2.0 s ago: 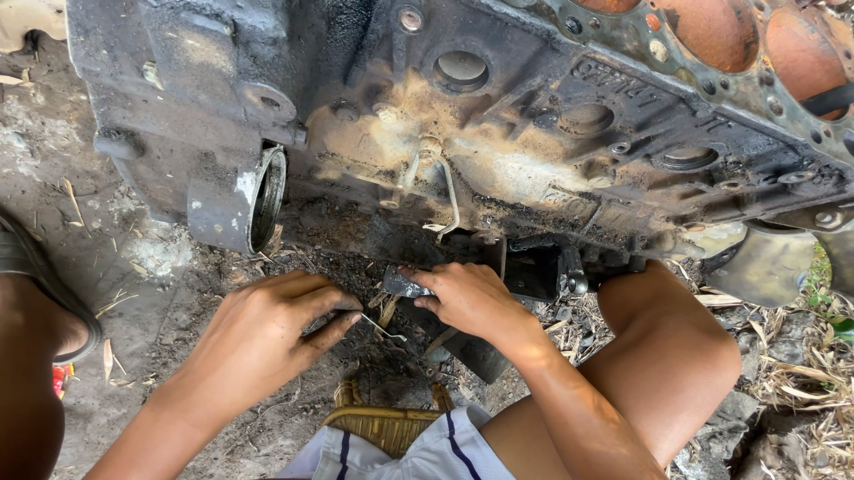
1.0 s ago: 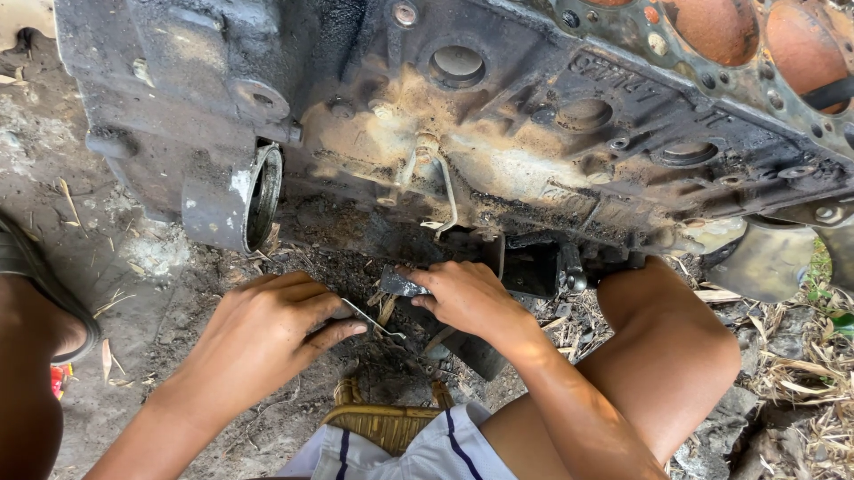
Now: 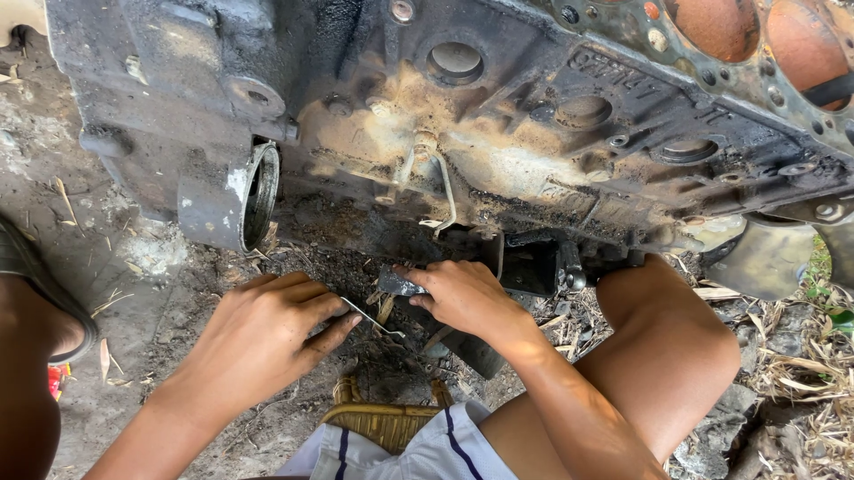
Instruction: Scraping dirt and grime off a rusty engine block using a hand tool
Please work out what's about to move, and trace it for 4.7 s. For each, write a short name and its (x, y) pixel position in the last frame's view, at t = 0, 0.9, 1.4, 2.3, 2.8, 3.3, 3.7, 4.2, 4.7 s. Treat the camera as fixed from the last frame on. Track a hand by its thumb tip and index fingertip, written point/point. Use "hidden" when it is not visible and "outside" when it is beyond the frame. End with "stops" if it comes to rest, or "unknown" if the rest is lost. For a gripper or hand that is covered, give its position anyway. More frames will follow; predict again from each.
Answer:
flat metal scraper: (403, 283) (391, 254) (380, 247) (367, 242) (363, 241) (359, 238) (361, 262) (407, 308) (404, 306)
left hand: (340, 321)/(335, 312) (293, 274)/(275, 223) (285, 284)/(283, 226) (296, 285)/(284, 212) (315, 322)/(290, 273) (309, 319)/(288, 276) (329, 298)/(323, 278) (379, 330)/(385, 321) (379, 321)/(379, 274)
right hand: (420, 300)/(399, 271) (402, 277)/(402, 279) (400, 269)/(400, 276) (376, 263)/(376, 263) (372, 259)/(372, 258) (369, 257)/(371, 254) (380, 280)/(365, 266) (432, 325)/(399, 301) (431, 319)/(396, 298)

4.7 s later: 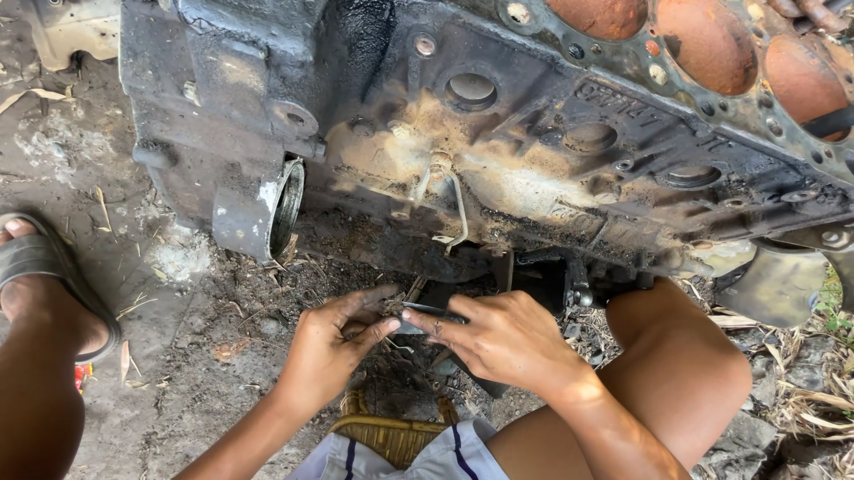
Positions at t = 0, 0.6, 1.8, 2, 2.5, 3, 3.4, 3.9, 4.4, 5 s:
flat metal scraper: (416, 317) (408, 324) (427, 281) (431, 278) (426, 278) (420, 280) (416, 274) (402, 271) (403, 282) (406, 281)
left hand: (391, 331)/(394, 286) (383, 321)/(393, 304) (284, 335)/(324, 321) (305, 336)/(323, 339) (342, 346)/(323, 335) (353, 348)/(333, 334) (345, 350)/(336, 336) (321, 335)/(332, 328) (304, 339)/(320, 326) (316, 336)/(331, 322)
right hand: (442, 331)/(409, 310) (432, 341)/(407, 318) (473, 307)/(443, 276) (466, 301)/(449, 273) (449, 297)/(441, 271) (441, 299)/(446, 301) (442, 297)/(449, 304) (434, 297)/(437, 304) (418, 304)/(413, 281) (427, 302)/(437, 305)

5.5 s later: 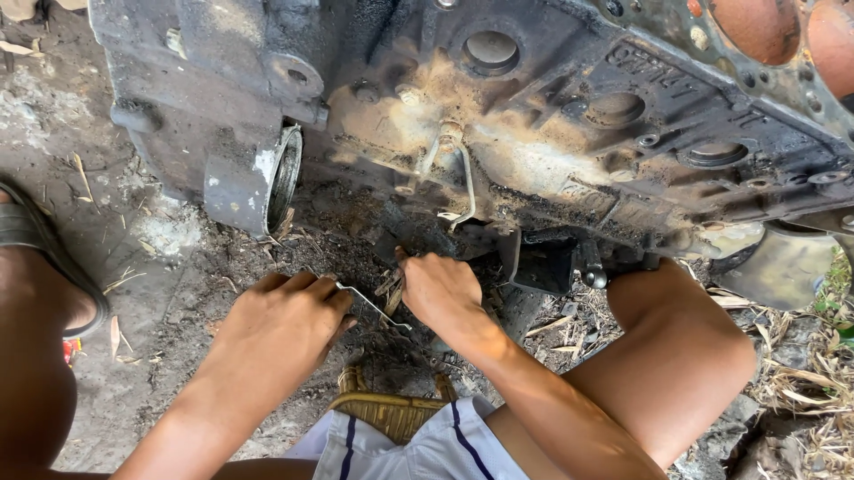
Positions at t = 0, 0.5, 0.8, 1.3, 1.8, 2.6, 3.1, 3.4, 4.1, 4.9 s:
flat metal scraper: (395, 251) (411, 251) (413, 249) (400, 239) (388, 225) (379, 221) (378, 230) (390, 274) (389, 299) (408, 305)
left hand: (319, 316)/(331, 301) (311, 315)/(327, 299) (322, 320)/(332, 296) (324, 325)/(326, 300) (336, 321)/(326, 296) (337, 324)/(328, 296) (324, 299)/(308, 276) (365, 297)/(356, 240) (362, 291)/(370, 272) (336, 301)/(346, 285)
right hand: (427, 281)/(434, 296) (422, 273)/(418, 248) (427, 274)/(423, 251) (421, 267)/(408, 231) (412, 261)/(412, 261) (391, 243)/(384, 222) (401, 255)/(389, 227) (427, 294)/(401, 264) (424, 315)/(396, 287) (434, 322)/(422, 306)

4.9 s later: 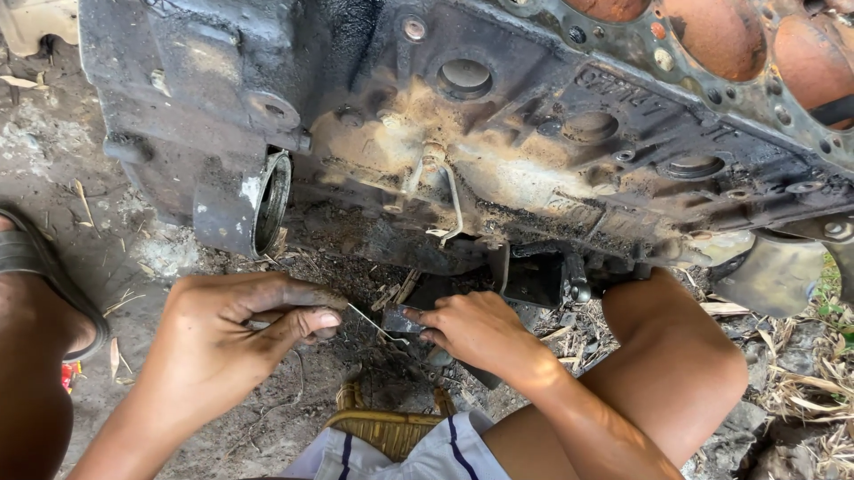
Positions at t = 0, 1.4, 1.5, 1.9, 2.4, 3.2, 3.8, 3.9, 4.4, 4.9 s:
flat metal scraper: (404, 319) (401, 314) (400, 314) (400, 312) (420, 275) (445, 276) (436, 256) (437, 257) (432, 255) (425, 255)
left hand: (326, 320)/(335, 304) (334, 353)/(327, 340) (329, 350)/(326, 336) (332, 352)/(318, 339) (345, 370)/(310, 310) (292, 311)/(295, 309) (311, 315)/(297, 311) (311, 315)/(297, 310) (316, 312)/(301, 307) (313, 309)/(297, 303)
right hand: (430, 335)/(419, 319) (430, 331)/(406, 307) (429, 330)/(406, 306) (429, 329)/(406, 307) (463, 299)/(431, 263) (459, 299)/(456, 281) (454, 291)/(448, 260) (455, 291)/(447, 260) (446, 289)/(442, 272) (437, 288)/(432, 266)

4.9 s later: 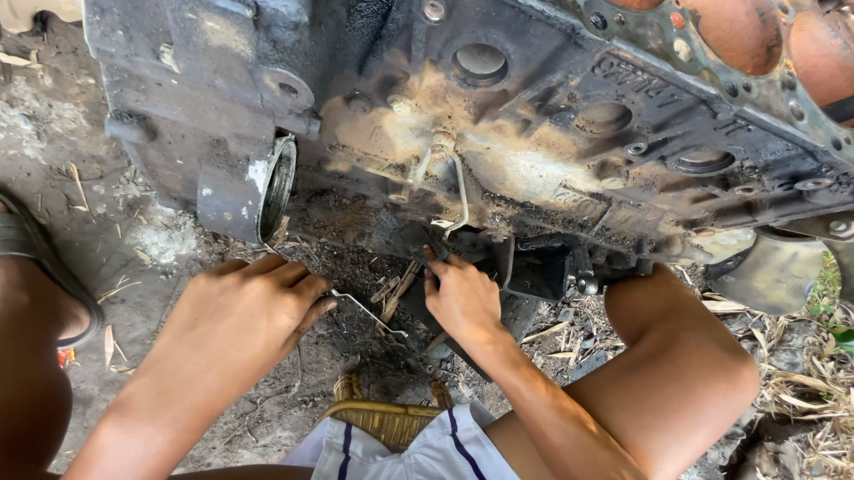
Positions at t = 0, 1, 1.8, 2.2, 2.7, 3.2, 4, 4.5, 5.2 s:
flat metal scraper: (426, 248) (419, 241) (424, 241) (419, 239) (417, 241) (412, 240) (390, 234) (385, 228) (373, 235)
left hand: (315, 299)/(299, 293) (319, 299)/(303, 292) (311, 313)/(298, 286) (317, 315)/(293, 292) (313, 320)/(295, 289) (319, 323)/(300, 292) (319, 326)/(296, 290) (321, 324)/(300, 289) (325, 315)/(305, 287)
right hand: (438, 282)/(432, 260) (438, 273)/(432, 262) (444, 271)/(435, 242) (441, 273)/(430, 249) (443, 276)/(431, 252) (436, 275)/(422, 250) (410, 267)/(400, 251) (410, 257)/(398, 244) (402, 256)/(375, 232)

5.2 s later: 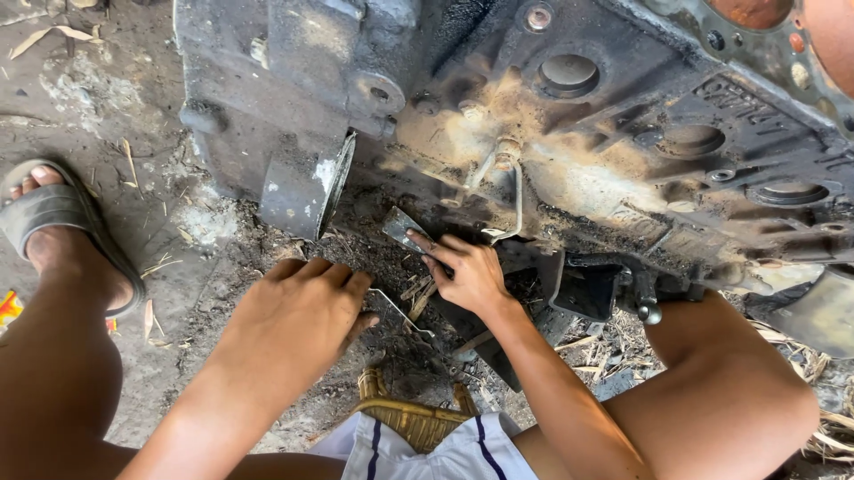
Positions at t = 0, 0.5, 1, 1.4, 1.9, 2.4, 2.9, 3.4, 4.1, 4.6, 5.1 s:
flat metal scraper: (408, 233) (419, 298) (416, 311) (447, 311) (448, 286) (462, 275) (454, 272) (440, 269) (423, 261) (438, 247) (437, 243)
left hand: (366, 315)/(347, 285) (394, 320)/(385, 313) (377, 305)/(397, 290) (357, 312)/(349, 300) (381, 324)/(367, 301) (383, 334)/(364, 322) (382, 349)/(366, 322) (339, 338)/(348, 347) (352, 352)/(371, 336) (343, 357)/(363, 337) (341, 353)/(361, 333)
right hand: (435, 257)/(412, 231) (469, 317)/(433, 297) (472, 336)/(427, 309) (479, 332)/(458, 312) (495, 312)/(475, 288) (477, 303)/(481, 275) (476, 299)/(466, 262) (452, 297)/(456, 286) (425, 281)/(429, 290) (451, 269)/(454, 273) (456, 273)/(454, 272)

